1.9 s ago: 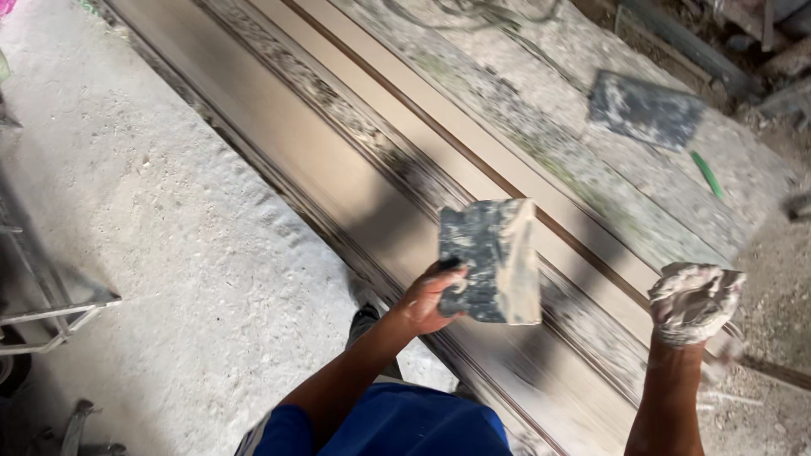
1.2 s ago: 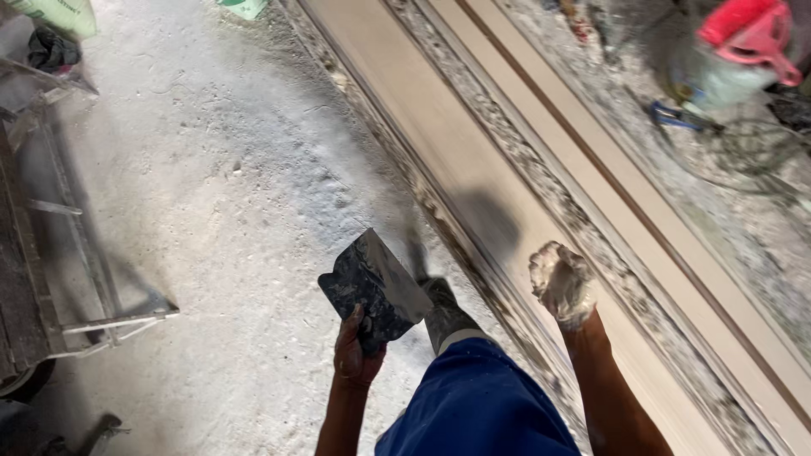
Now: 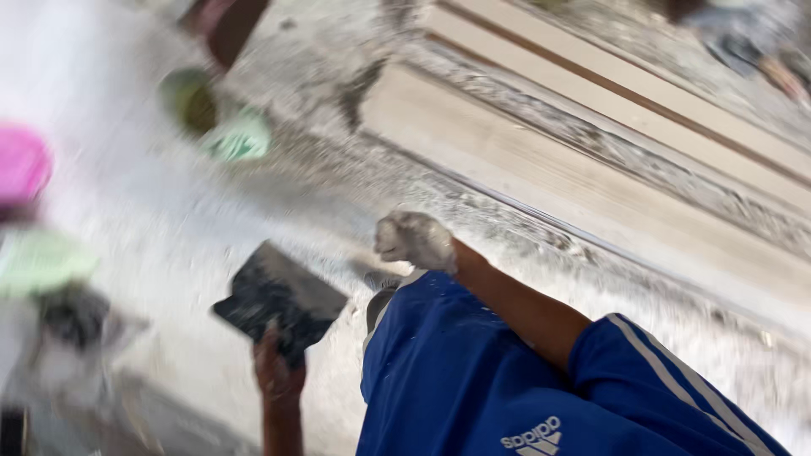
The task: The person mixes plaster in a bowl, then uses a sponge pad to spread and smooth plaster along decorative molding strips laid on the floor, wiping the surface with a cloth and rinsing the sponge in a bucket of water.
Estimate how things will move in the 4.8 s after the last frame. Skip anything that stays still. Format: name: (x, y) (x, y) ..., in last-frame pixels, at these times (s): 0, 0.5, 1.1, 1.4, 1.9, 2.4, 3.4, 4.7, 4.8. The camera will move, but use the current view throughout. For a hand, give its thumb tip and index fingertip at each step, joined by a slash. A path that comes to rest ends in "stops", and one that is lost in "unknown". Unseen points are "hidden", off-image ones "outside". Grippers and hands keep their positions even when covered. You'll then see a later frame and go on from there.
dark metal scraper plate: (280, 301) (258, 187) (327, 143) (289, 132) (198, 131) (55, 173) outside outside outside
left hand: (270, 331)/(269, 308) (236, 205)/(238, 188) (302, 142)/(318, 131) (266, 126)/(282, 119) (204, 149)/(208, 129) (51, 193)/(49, 184) outside outside outside
right hand: (407, 220)/(402, 231) (395, 182)/(368, 175) (423, 235)/(408, 229) (367, 235)/(353, 232) (296, 171)/(276, 175) (219, 96)/(215, 108) outside outside outside/(48, 29)

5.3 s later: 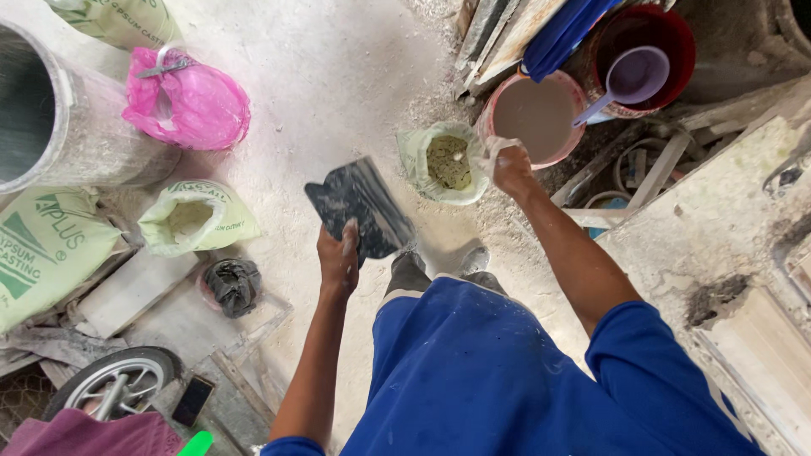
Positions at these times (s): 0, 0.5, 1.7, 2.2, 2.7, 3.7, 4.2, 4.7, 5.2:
dark metal scraper plate: (360, 210) (406, 201) (697, 318) outside outside outside outside outside outside
left hand: (353, 224)/(350, 215) (393, 222)/(388, 217) (670, 346)/(651, 338) (791, 369)/outside outside outside outside outside outside
right hand: (474, 161)/(485, 159) (517, 217)/(497, 222) (640, 350)/(665, 333) outside/(789, 347) outside outside outside outside outside

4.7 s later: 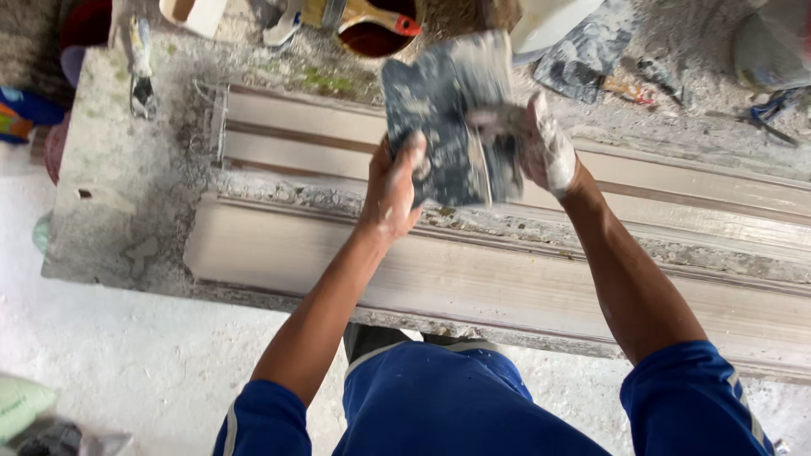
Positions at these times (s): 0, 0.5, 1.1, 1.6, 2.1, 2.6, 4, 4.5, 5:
dark metal scraper plate: (452, 120) (316, 155) (300, 130) (304, 113) (272, 126) (277, 123) (307, 114) (286, 120) (360, 137)
left hand: (418, 139)/(420, 134) (315, 195)/(302, 174) (322, 172)/(297, 139) (297, 122)/(276, 109) (251, 96)/(248, 88) (264, 105)/(252, 88) (343, 144)/(309, 114) (320, 154)/(283, 120) (395, 175)/(378, 146)
right hand: (546, 103)/(474, 121) (535, 147)/(540, 142) (323, 159)/(305, 118) (327, 97)/(305, 100) (307, 114)/(268, 112) (308, 102)/(275, 105) (323, 86)/(294, 40) (284, 181)/(279, 149) (361, 184)/(376, 171)

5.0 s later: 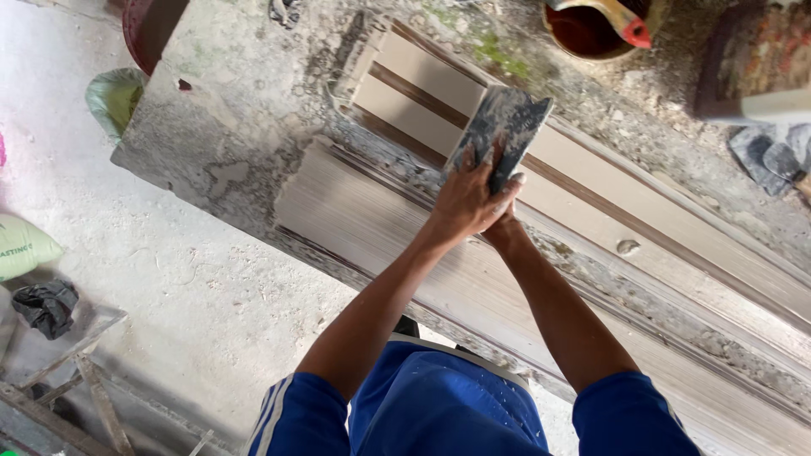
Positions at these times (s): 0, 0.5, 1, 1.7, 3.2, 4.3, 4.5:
dark metal scraper plate: (499, 136) (636, 221) (792, 303) outside outside outside outside
left hand: (519, 193)/(515, 154) (648, 260)/(665, 236) outside outside outside outside outside
right hand: (460, 176)/(478, 166) (542, 258)/(551, 226) (673, 269)/(688, 254) outside outside outside outside

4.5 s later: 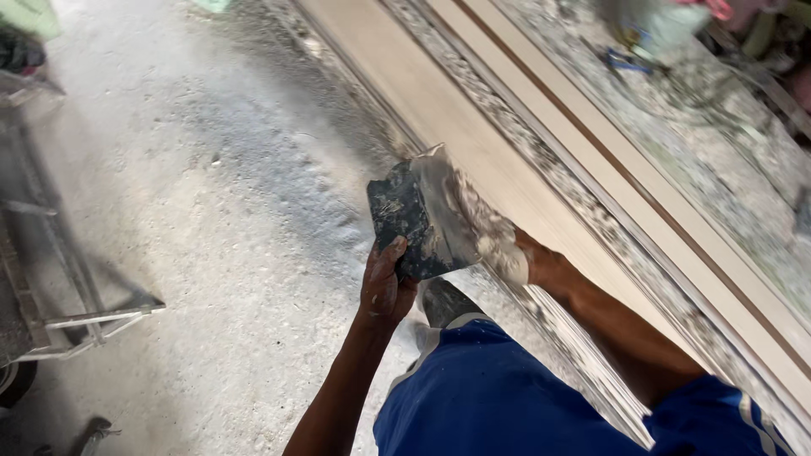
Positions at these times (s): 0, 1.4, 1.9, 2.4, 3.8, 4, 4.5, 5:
dark metal scraper plate: (422, 215) outside outside outside outside outside outside outside
left hand: (399, 241)/(403, 222) outside outside outside outside outside outside outside
right hand: (487, 261)/(476, 228) outside outside outside outside outside outside outside

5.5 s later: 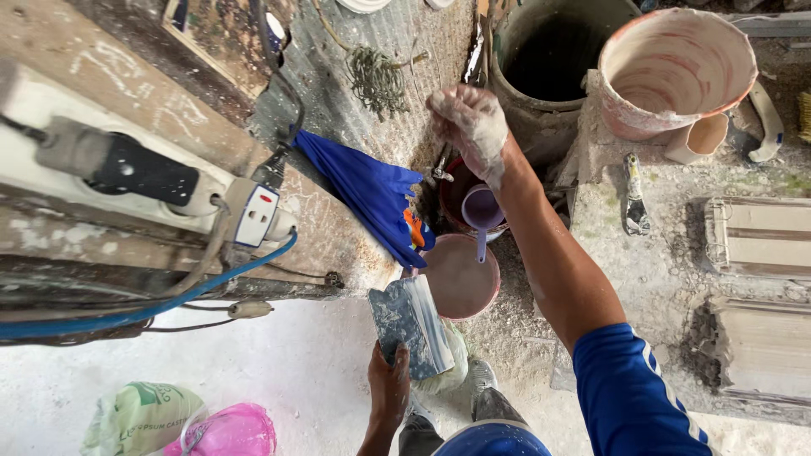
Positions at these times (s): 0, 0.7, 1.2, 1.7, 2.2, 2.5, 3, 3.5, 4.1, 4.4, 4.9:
dark metal scraper plate: (411, 327) (424, 325) (452, 293) (447, 283) (441, 282) (441, 286) (438, 273) (444, 263) (453, 282) (452, 290) hidden
left hand: (402, 346)/(400, 343) (416, 324)/(410, 324) (456, 284)/(443, 273) (441, 273)/(439, 274) (442, 274)/(430, 269) (450, 275)/(440, 269) (450, 280)/(439, 274) (444, 257)/(443, 252) (462, 257)/(457, 254) (465, 254)/(459, 255) (471, 266)/(469, 267)
right hand: (438, 94)/(433, 103) (461, 310)/(470, 298) (452, 278)/(461, 268) (447, 266)/(456, 257) (457, 265)/(467, 257) (458, 261)/(469, 252) (446, 256)/(456, 246) (459, 254)/(465, 250) (470, 246)/(468, 244) (462, 249)/(453, 247) (459, 265)/(447, 266)

